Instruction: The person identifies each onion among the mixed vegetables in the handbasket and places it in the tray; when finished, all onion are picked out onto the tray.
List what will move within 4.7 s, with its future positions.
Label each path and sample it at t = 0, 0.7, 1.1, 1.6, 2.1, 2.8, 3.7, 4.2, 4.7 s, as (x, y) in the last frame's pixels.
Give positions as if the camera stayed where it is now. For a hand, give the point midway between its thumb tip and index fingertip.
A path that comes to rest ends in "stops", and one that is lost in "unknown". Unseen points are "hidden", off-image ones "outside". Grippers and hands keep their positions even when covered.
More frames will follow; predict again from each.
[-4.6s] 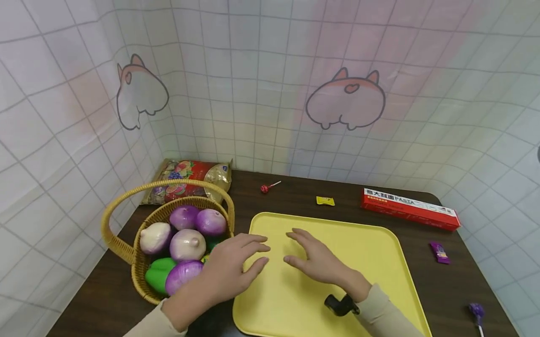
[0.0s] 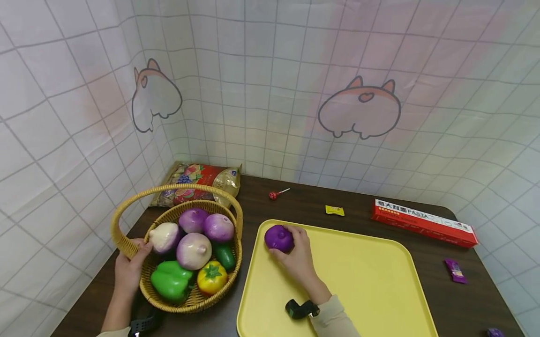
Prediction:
white and purple onion: (193, 251) (193, 251) (193, 251) (193, 251) (193, 251) (193, 251) (193, 252) (230, 254) (282, 238)
right hand: (276, 235) (276, 234) (278, 229) (267, 231) (215, 250) (193, 246) (193, 249) (228, 248) (278, 233)

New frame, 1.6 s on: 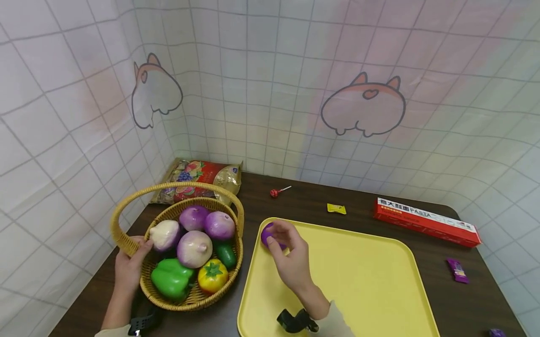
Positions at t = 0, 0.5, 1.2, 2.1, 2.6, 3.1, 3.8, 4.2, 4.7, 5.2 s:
white and purple onion: (194, 249) (194, 249) (193, 249) (194, 251) (231, 252) (284, 237) (317, 236) (314, 237) (308, 242) (306, 242)
right hand: (269, 229) (216, 249) (194, 244) (194, 247) (229, 247) (280, 232) (312, 230) (312, 231) (306, 237) (303, 238)

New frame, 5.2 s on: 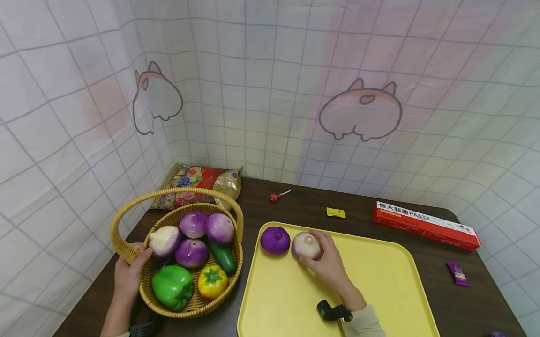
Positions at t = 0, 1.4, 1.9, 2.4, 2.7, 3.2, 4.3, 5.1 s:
purple onion: (220, 228) (220, 228) (220, 228) (212, 225) (204, 235) (200, 241) (274, 248) (346, 244)
right hand: (303, 242) (224, 254) (206, 231) (204, 225) (203, 230) (200, 234) (269, 244) (339, 239)

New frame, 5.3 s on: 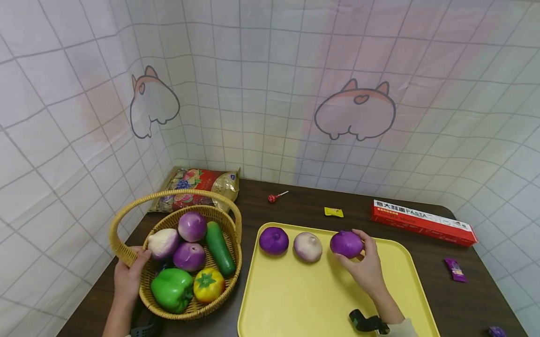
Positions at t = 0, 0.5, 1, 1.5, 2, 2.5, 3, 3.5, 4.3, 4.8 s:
right hand: (341, 239) (340, 244) (338, 246) (337, 248) (337, 247) (344, 237) (296, 236) (227, 256) (194, 246) (186, 251)

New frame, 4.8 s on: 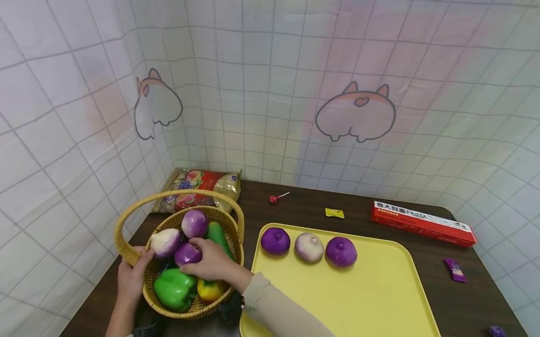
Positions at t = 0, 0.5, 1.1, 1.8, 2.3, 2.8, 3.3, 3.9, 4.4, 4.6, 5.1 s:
white and purple onion: (188, 256) (188, 256) (194, 253) (219, 260) (254, 262) (273, 270) (271, 274) (270, 274) (269, 271) (269, 269) (274, 269)
right hand: (188, 250) (186, 250) (191, 249) (220, 255) (253, 259) (272, 265) (269, 270) (269, 270) (272, 269) (273, 267) (277, 256)

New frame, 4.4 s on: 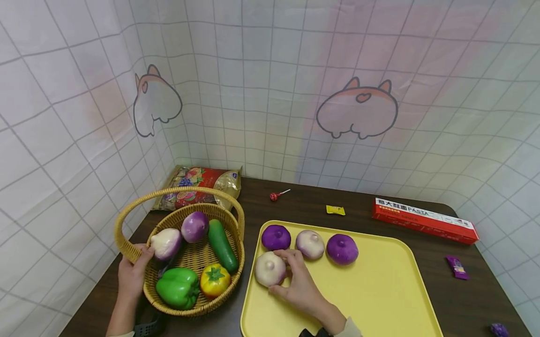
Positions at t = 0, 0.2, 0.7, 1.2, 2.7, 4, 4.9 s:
white and purple onion: (195, 227) (195, 227) (195, 227) (195, 227) (195, 250) (188, 257) (207, 250)
right hand: (273, 266) (274, 265) (278, 254) (239, 251) (197, 242) (190, 248) (206, 241)

